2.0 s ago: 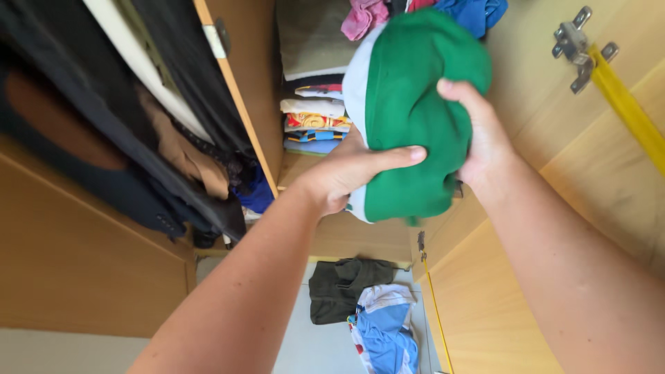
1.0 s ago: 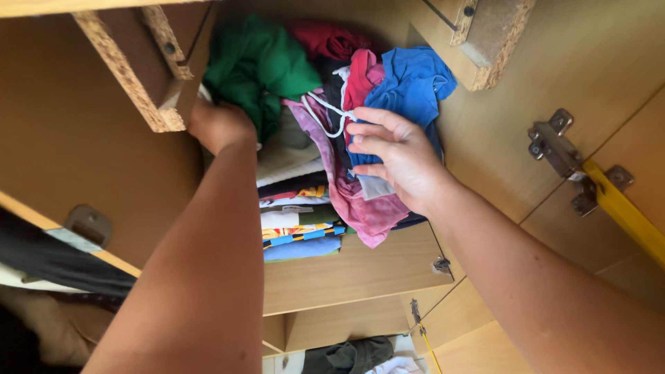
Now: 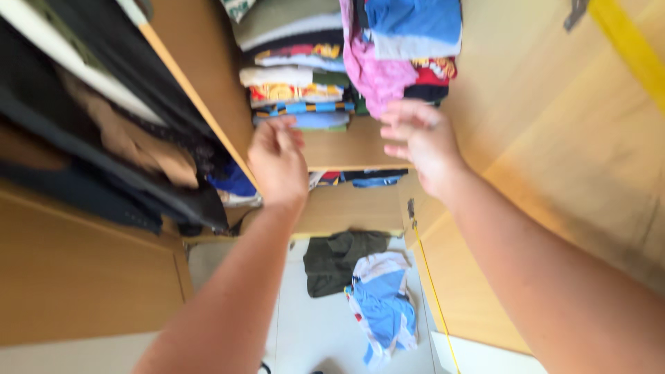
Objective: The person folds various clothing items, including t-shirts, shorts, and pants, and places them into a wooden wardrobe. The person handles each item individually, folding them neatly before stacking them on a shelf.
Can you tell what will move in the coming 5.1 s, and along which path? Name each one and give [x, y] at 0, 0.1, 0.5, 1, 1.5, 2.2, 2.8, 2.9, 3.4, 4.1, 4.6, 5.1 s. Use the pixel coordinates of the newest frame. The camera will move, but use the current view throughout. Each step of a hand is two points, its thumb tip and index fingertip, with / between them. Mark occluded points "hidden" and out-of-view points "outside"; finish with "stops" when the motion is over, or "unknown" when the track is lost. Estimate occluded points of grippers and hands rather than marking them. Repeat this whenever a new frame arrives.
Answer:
Captain America t-shirt: [382, 303] [382, 303] [382, 303] [382, 303] [382, 303] [354, 338] [371, 331] [371, 338] [379, 351] [382, 260] [373, 267] [339, 251]
left hand: [282, 127]/[295, 125] [294, 168]/[304, 167] [327, 277]/[331, 275] [343, 315]/[339, 309] [344, 320]/[326, 305] [358, 316]/[348, 306] [372, 336]/[371, 298] [368, 335]/[369, 299] [378, 308]/[378, 295] [350, 247]/[389, 236] [323, 246]/[363, 250] [336, 263]/[328, 227]
right hand: [392, 130]/[388, 109] [392, 165]/[385, 150] [387, 270]/[383, 261] [380, 320]/[380, 310] [372, 336]/[383, 318] [348, 356]/[374, 322] [377, 325]/[375, 303] [381, 325]/[377, 303] [416, 277]/[420, 264] [497, 254]/[382, 239] [408, 276]/[375, 245] [365, 239]/[369, 200]

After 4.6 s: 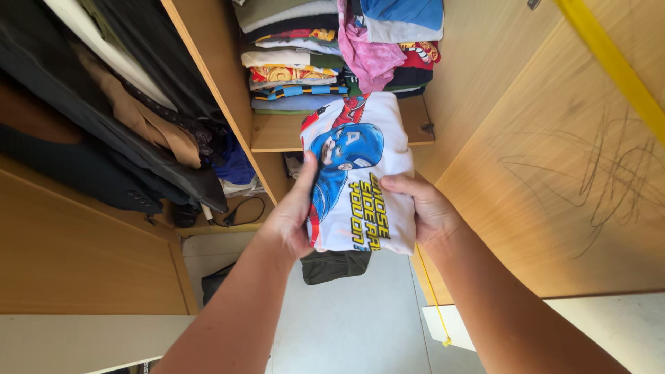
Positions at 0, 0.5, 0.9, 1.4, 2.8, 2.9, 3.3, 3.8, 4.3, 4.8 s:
Captain America t-shirt: [359, 173] [333, 165] [322, 136] outside outside outside outside outside outside outside
left hand: [321, 159]/[353, 175] [331, 173]/[325, 153] [316, 143]/[319, 124] [315, 10]/outside outside outside outside outside outside outside
right hand: [385, 181]/[362, 167] [353, 150]/[358, 135] [337, 155]/[355, 114] [348, 23]/outside outside outside outside outside outside outside

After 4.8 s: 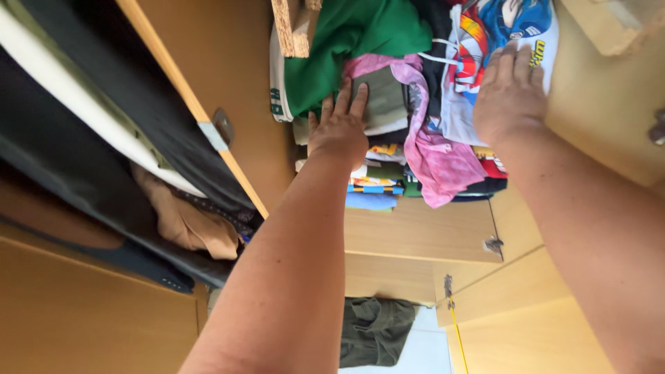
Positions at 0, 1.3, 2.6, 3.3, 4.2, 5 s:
dark olive pants: [374, 330] [374, 330] [307, 366] outside hidden hidden
left hand: [360, 127]/[362, 82] [299, 341]/[309, 324] [284, 364]/[291, 351] outside/[275, 334] unknown
right hand: [488, 85]/[502, 46] [371, 354]/[363, 342] [348, 360]/[346, 339] [333, 372]/[336, 329] unknown

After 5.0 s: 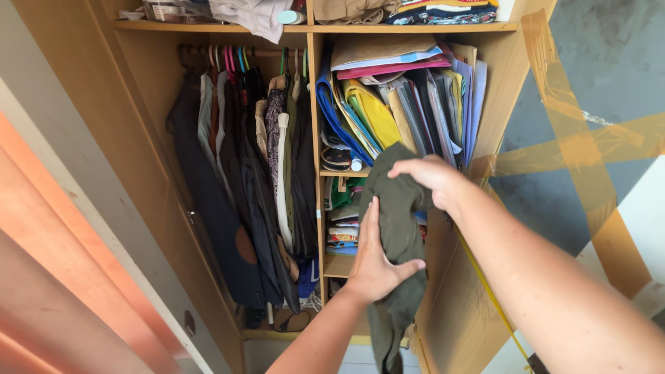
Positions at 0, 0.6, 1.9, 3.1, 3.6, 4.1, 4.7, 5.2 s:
dark olive pants: [395, 239] [393, 164] [354, 239] [372, 264] [371, 249] [381, 265] [374, 260] [385, 276]
left hand: [423, 267]/[372, 196] [389, 290]/[347, 236] [333, 188]/[344, 189] [355, 204]/[363, 196] [360, 199]/[362, 184] [356, 201]/[346, 187] [359, 224]/[349, 203] [367, 247]/[355, 228]
right hand: [392, 173]/[394, 175] [428, 72]/[418, 78] [397, 235]/[404, 212] [407, 245]/[387, 230] [400, 193]/[392, 194] [403, 199]/[411, 167] [410, 216]/[400, 195] [410, 229]/[398, 211]

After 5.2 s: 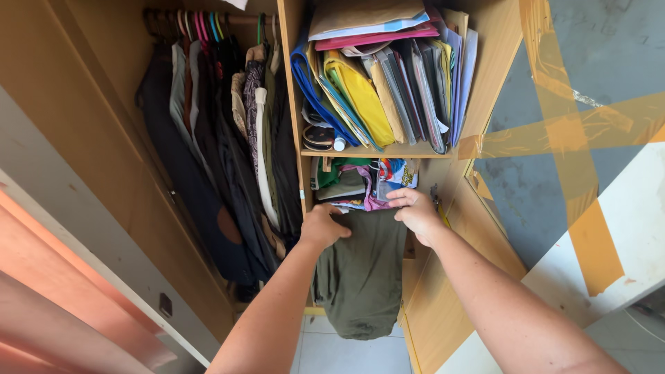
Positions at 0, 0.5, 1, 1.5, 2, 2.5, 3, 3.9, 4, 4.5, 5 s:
dark olive pants: [362, 270] [357, 253] [352, 219] [359, 204] [339, 184] [332, 159] [342, 161] [348, 160] [348, 157] [342, 145] [341, 144]
left hand: [348, 235]/[338, 213] [351, 214]/[345, 204] [351, 192]/[356, 181] [337, 224]/[348, 211] [350, 214]/[345, 190] [347, 168]/[340, 149] [344, 160]/[346, 132] [352, 155]/[348, 134] [352, 154]/[348, 134] [350, 162]/[345, 148] [346, 164]/[342, 152]
right hand: [398, 218]/[388, 198] [396, 205]/[396, 214] [388, 184]/[354, 205] [367, 188]/[366, 180] [349, 188]/[343, 171] [355, 170]/[352, 147] [351, 180]/[347, 146] [361, 183]/[352, 151] stops

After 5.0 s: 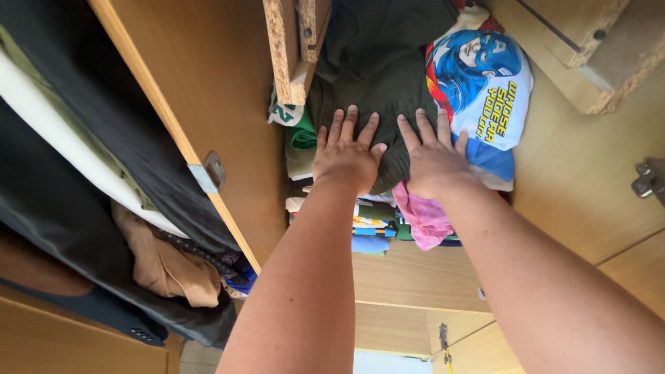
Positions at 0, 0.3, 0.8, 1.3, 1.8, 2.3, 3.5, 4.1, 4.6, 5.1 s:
dark olive pants: [372, 88] [373, 82] [375, 141] stops
left hand: [382, 144]/[375, 110] [379, 147]/[371, 113] [351, 208]/[354, 163] [279, 324]/[286, 291] outside outside outside outside outside outside
right hand: [415, 180]/[404, 115] [414, 182]/[407, 120] [410, 249]/[423, 194] [394, 330]/[400, 280] outside outside outside outside outside outside

